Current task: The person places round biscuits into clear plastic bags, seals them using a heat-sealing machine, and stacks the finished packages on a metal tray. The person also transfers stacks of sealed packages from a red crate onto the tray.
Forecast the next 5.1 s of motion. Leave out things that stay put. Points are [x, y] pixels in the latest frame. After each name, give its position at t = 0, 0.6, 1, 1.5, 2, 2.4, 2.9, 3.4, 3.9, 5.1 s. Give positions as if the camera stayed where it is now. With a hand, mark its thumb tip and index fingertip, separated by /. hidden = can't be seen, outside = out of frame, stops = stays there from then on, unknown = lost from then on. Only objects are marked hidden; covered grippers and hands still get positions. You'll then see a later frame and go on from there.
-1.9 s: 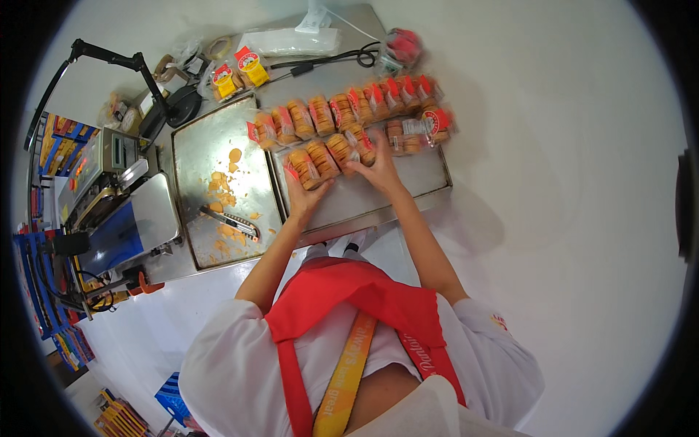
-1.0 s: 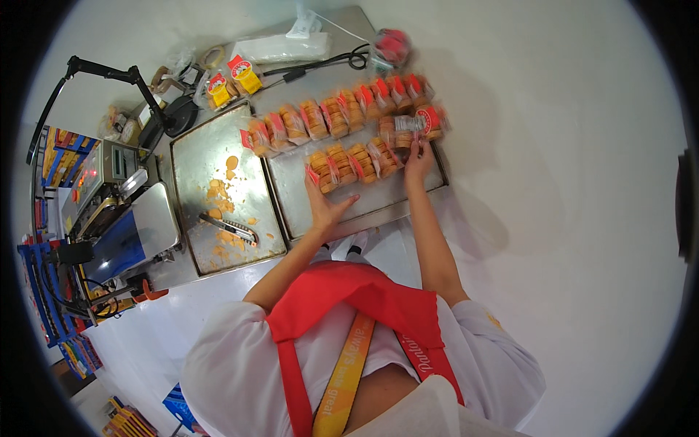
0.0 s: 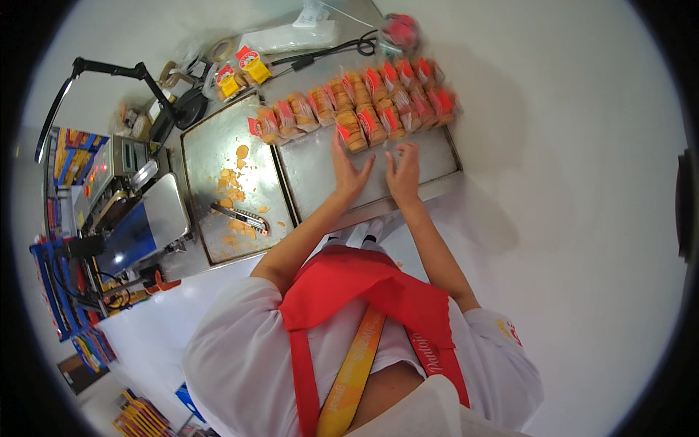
bunch of biscuit packs: hidden hidden hidden outside outside outside outside [462, 395] [390, 180] [383, 144]
left hand: [371, 156]/[336, 129] [376, 146]/[376, 115] [368, 127]/[386, 110] [423, 157]/[430, 136] outside outside outside [465, 397]/[462, 388] [369, 170]/[366, 166] [360, 106]/[352, 111]
right hand: [388, 153]/[400, 146] [379, 242]/[386, 236] [384, 370]/[392, 371] outside outside outside outside [480, 408]/[479, 400] [455, 171]/[454, 175] [394, 157]/[397, 152]

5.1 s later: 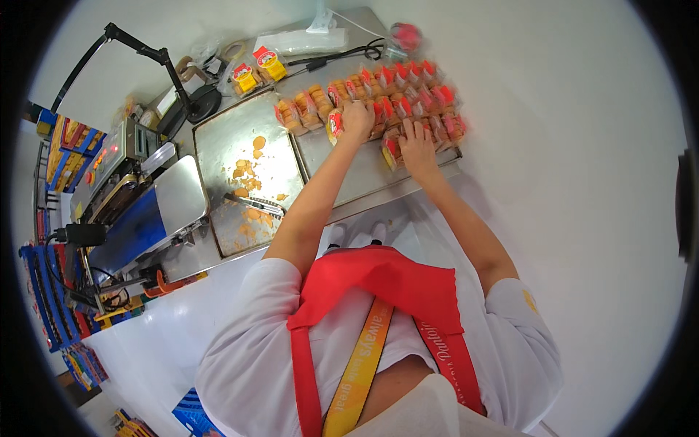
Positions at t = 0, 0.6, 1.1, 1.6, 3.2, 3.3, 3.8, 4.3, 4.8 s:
bunch of biscuit packs: [395, 133] [376, 135] [379, 128] [393, 133] [393, 133] [393, 133] [393, 133] [393, 133] hidden
bunch of biscuit packs: outside outside outside outside outside [504, 416] [376, 185] [378, 152] [367, 150]
left hand: [371, 102]/[363, 109] [381, 103]/[372, 105] [339, 152]/[327, 127] [338, 127]/[330, 106] outside/[481, 435] [504, 417]/[500, 409] [362, 183]/[356, 182] [345, 164]/[344, 154] [348, 161]/[346, 139]
right hand: [405, 145]/[407, 141] [330, 149]/[327, 141] [341, 137]/[341, 123] [442, 315]/[453, 311] outside [498, 431]/[499, 432] [417, 185]/[435, 180] [360, 170]/[366, 151] [426, 216]/[450, 199]

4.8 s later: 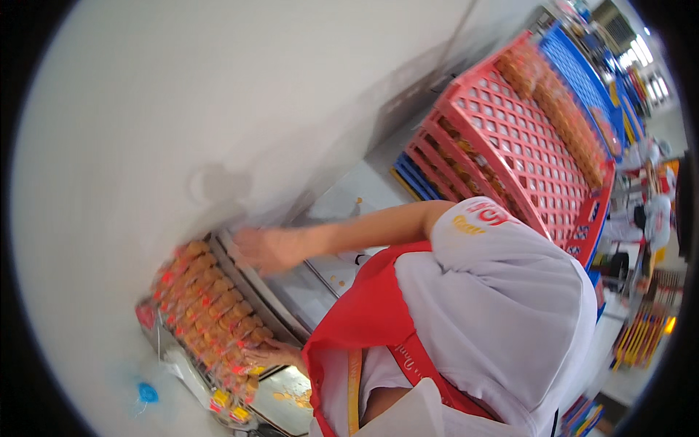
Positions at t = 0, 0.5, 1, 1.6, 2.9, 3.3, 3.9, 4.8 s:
bunch of biscuit packs: [516, 74] [517, 74] [516, 76] [520, 82] [235, 414] [265, 401] [261, 396] hidden
left hand: [258, 340]/[242, 351] [433, 59]/[423, 35] [507, 60]/[502, 52] [518, 77]/[517, 72] [237, 428]/[242, 433] [269, 408]/[266, 411] [266, 407]/[267, 414] [568, 80]/[560, 72]
right hand: [267, 276]/[240, 262] [529, 76]/[541, 92] [511, 81]/[519, 96] [518, 89]/[512, 85] [222, 396]/[217, 391] [249, 401]/[239, 386] [262, 390]/[252, 395] [587, 136]/[602, 141]

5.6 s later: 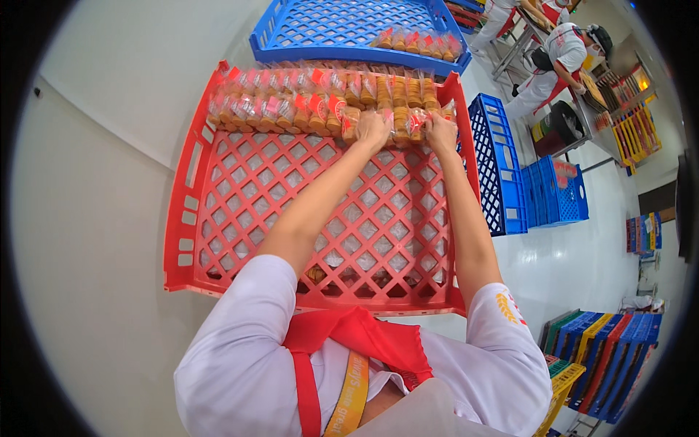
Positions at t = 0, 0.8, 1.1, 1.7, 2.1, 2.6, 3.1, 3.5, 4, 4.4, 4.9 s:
bunch of biscuit packs: [398, 126] [167, 426] outside outside outside outside outside outside outside outside outside
left hand: [392, 117]/[380, 123] [167, 422]/[175, 417] outside outside outside outside outside outside outside outside outside
right hand: [428, 117]/[430, 118] [137, 379]/[133, 371] outside outside outside outside outside outside outside outside outside

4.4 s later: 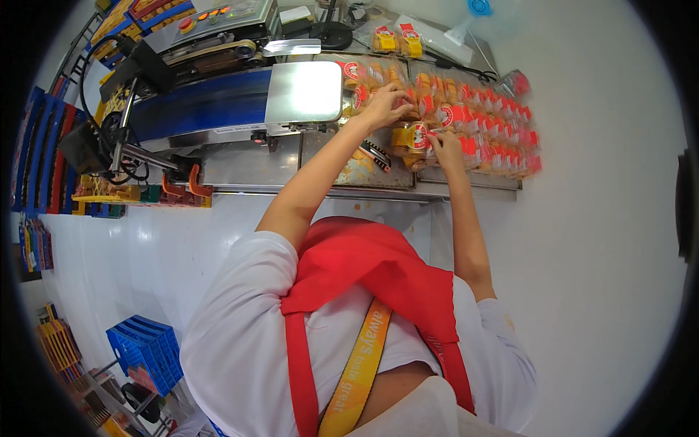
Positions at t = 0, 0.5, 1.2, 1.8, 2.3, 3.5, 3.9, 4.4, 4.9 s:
bunch of biscuit packs: [388, 104] [388, 106] [385, 104] [366, 87] stops
biscuit pack with red and yellow label: [413, 139] [405, 143] [439, 133] [405, 101] [276, 92] [330, 35] [301, 63] [298, 92] [294, 88]
left hand: [411, 109]/[409, 102] [385, 98]/[382, 86] [391, 109]/[375, 90] [410, 135]/[405, 69] [252, 77]/[312, 75] [322, 39]/[309, 17] [303, 72]/[302, 51] [303, 109]/[306, 74] [305, 104]/[292, 69]
right hand: [430, 136]/[436, 141] [425, 134]/[429, 136] [456, 122]/[455, 125] [409, 68]/[413, 74] [287, 62]/[297, 56] [364, 36]/[355, 39] [340, 62]/[328, 56] [314, 127]/[311, 93] [314, 125]/[329, 86]

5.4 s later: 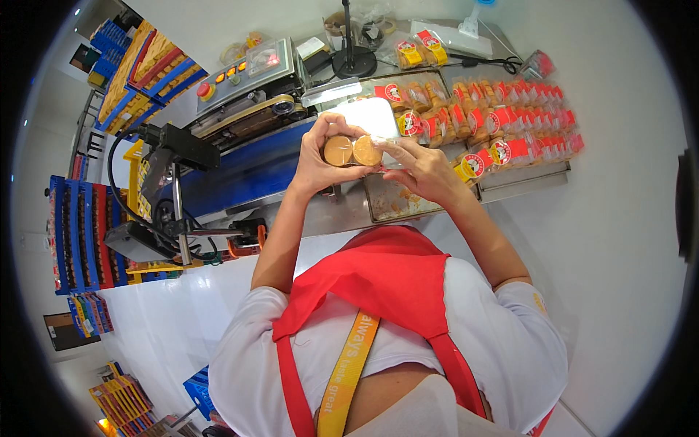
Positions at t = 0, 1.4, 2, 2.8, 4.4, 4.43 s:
biscuit pack with red and yellow label: [356, 151] [354, 128] [352, 117] [355, 122] [336, 122] [336, 121]
left hand: [369, 172]/[347, 129] [357, 139]/[337, 111] [367, 131]/[333, 84] [358, 136]/[353, 107] [340, 130]/[328, 102] [339, 128]/[325, 99]
right hand: [386, 180]/[379, 146] [390, 125]/[397, 105] [377, 115]/[393, 83] [395, 125]/[393, 115] [426, 114]/[425, 104] [435, 113]/[434, 104]

